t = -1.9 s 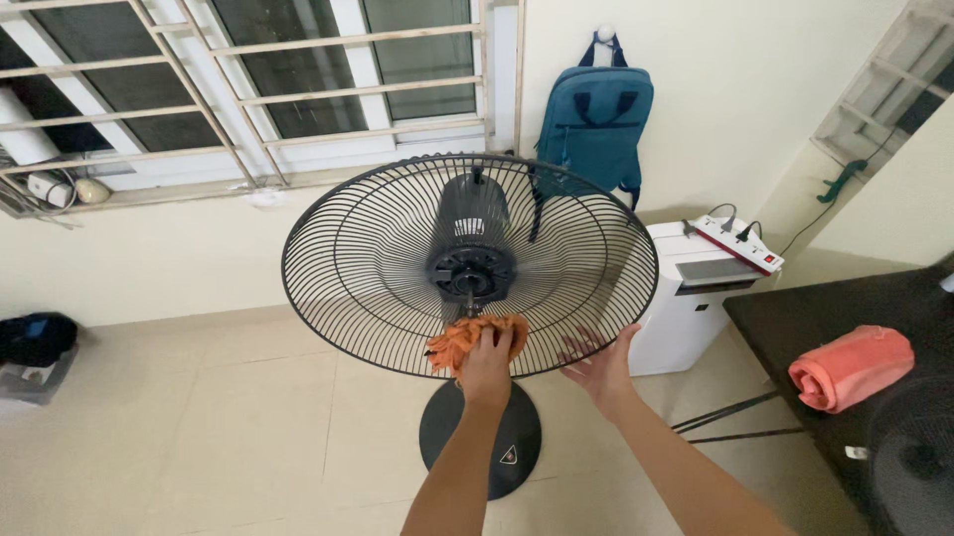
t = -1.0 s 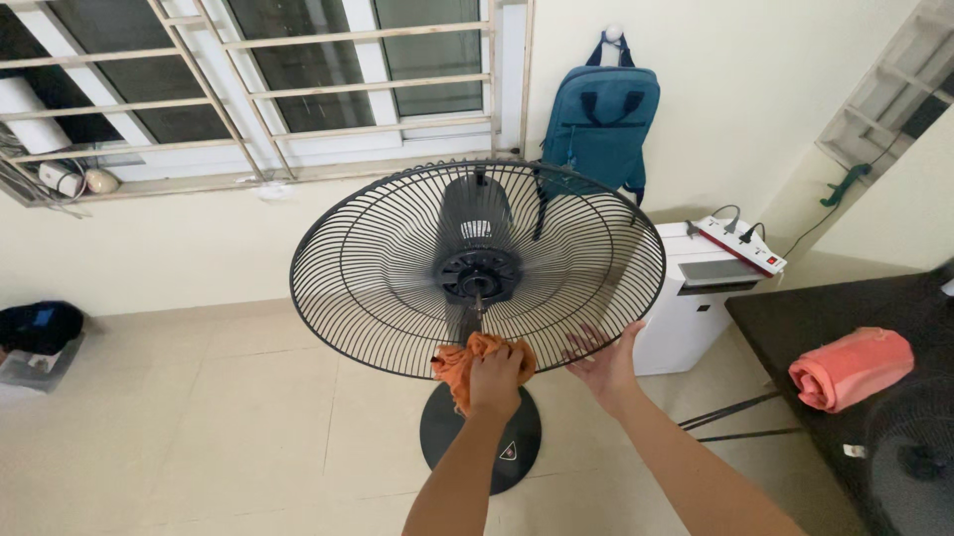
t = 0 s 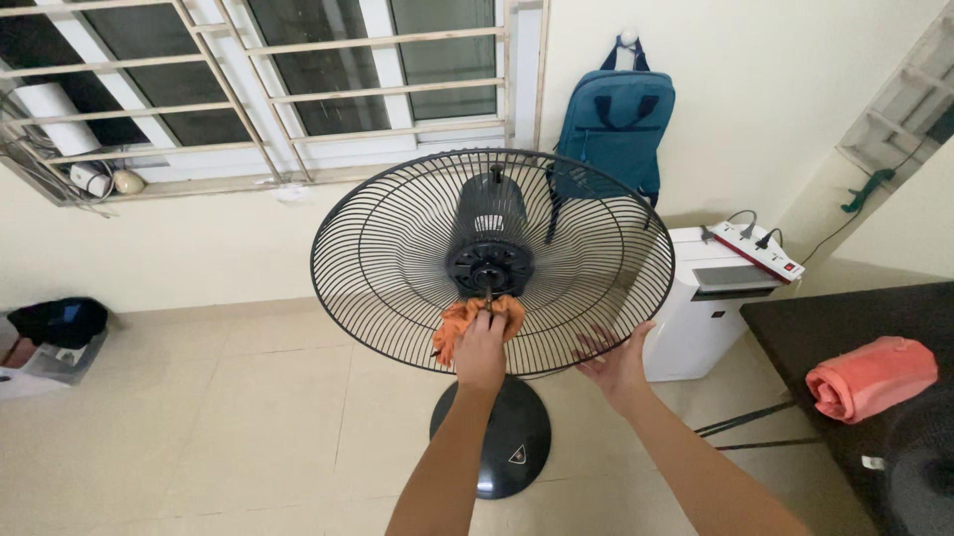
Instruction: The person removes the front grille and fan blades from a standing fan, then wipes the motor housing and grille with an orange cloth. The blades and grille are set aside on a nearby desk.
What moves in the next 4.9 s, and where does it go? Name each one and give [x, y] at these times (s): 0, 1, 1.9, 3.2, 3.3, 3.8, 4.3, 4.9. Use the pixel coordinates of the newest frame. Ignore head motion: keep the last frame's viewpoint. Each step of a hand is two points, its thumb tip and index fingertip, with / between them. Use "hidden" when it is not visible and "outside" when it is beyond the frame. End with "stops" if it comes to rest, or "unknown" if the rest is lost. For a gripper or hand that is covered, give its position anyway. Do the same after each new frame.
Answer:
orange cleaning cloth: [477, 325] [473, 377] [447, 305] [439, 313] [444, 300] [420, 305] [379, 334] [375, 340]
left hand: [494, 338]/[500, 316] [508, 385]/[507, 374] [465, 324]/[479, 300] [457, 341]/[461, 322] [461, 329]/[467, 310] [436, 321]/[443, 304] [408, 344]/[410, 320] [413, 344]/[407, 330]
right hand: [653, 322]/[590, 326] [651, 323]/[591, 326] [659, 228]/[655, 246] [654, 226]/[655, 250] [653, 227]/[654, 251] [654, 225]/[653, 248] [649, 226]/[638, 228] [649, 226]/[644, 242]

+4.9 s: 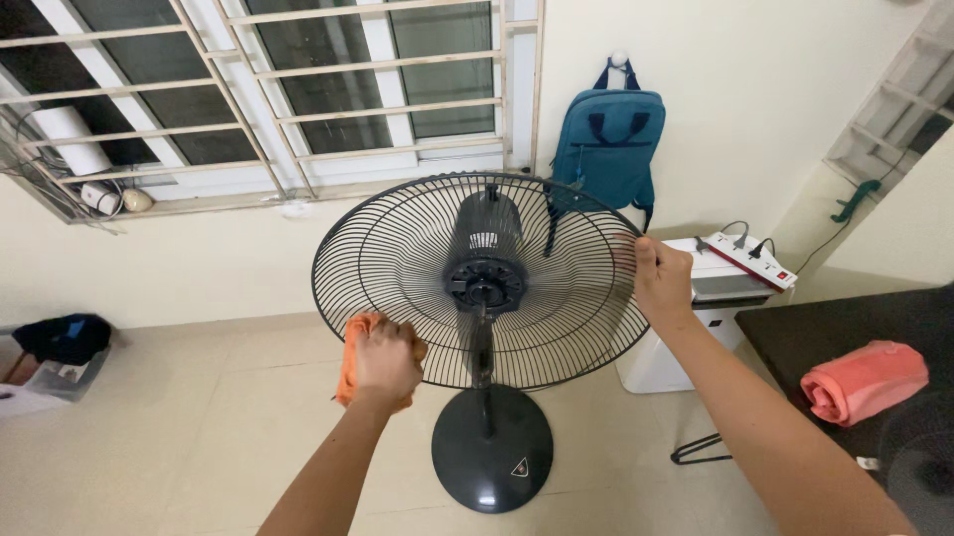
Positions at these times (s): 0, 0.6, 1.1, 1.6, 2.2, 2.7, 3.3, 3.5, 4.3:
orange cleaning cloth: [376, 354] [402, 291] [359, 287] [338, 310] [437, 284] [424, 274] [361, 270] [355, 272] [469, 163]
left hand: [413, 357]/[407, 344] [416, 315]/[426, 295] [372, 315]/[381, 286] [362, 316]/[366, 293] [451, 297]/[457, 269] [435, 289]/[437, 264] [382, 286]/[376, 266] [373, 290]/[369, 273] [512, 196]/[497, 163]
right hand: [639, 238]/[636, 254] [637, 238]/[644, 263] [636, 236]/[639, 258] [640, 235]/[644, 259] [646, 233]/[657, 263] [648, 234]/[658, 263] [635, 236]/[633, 251] [634, 236]/[636, 257] [639, 244]/[644, 269]

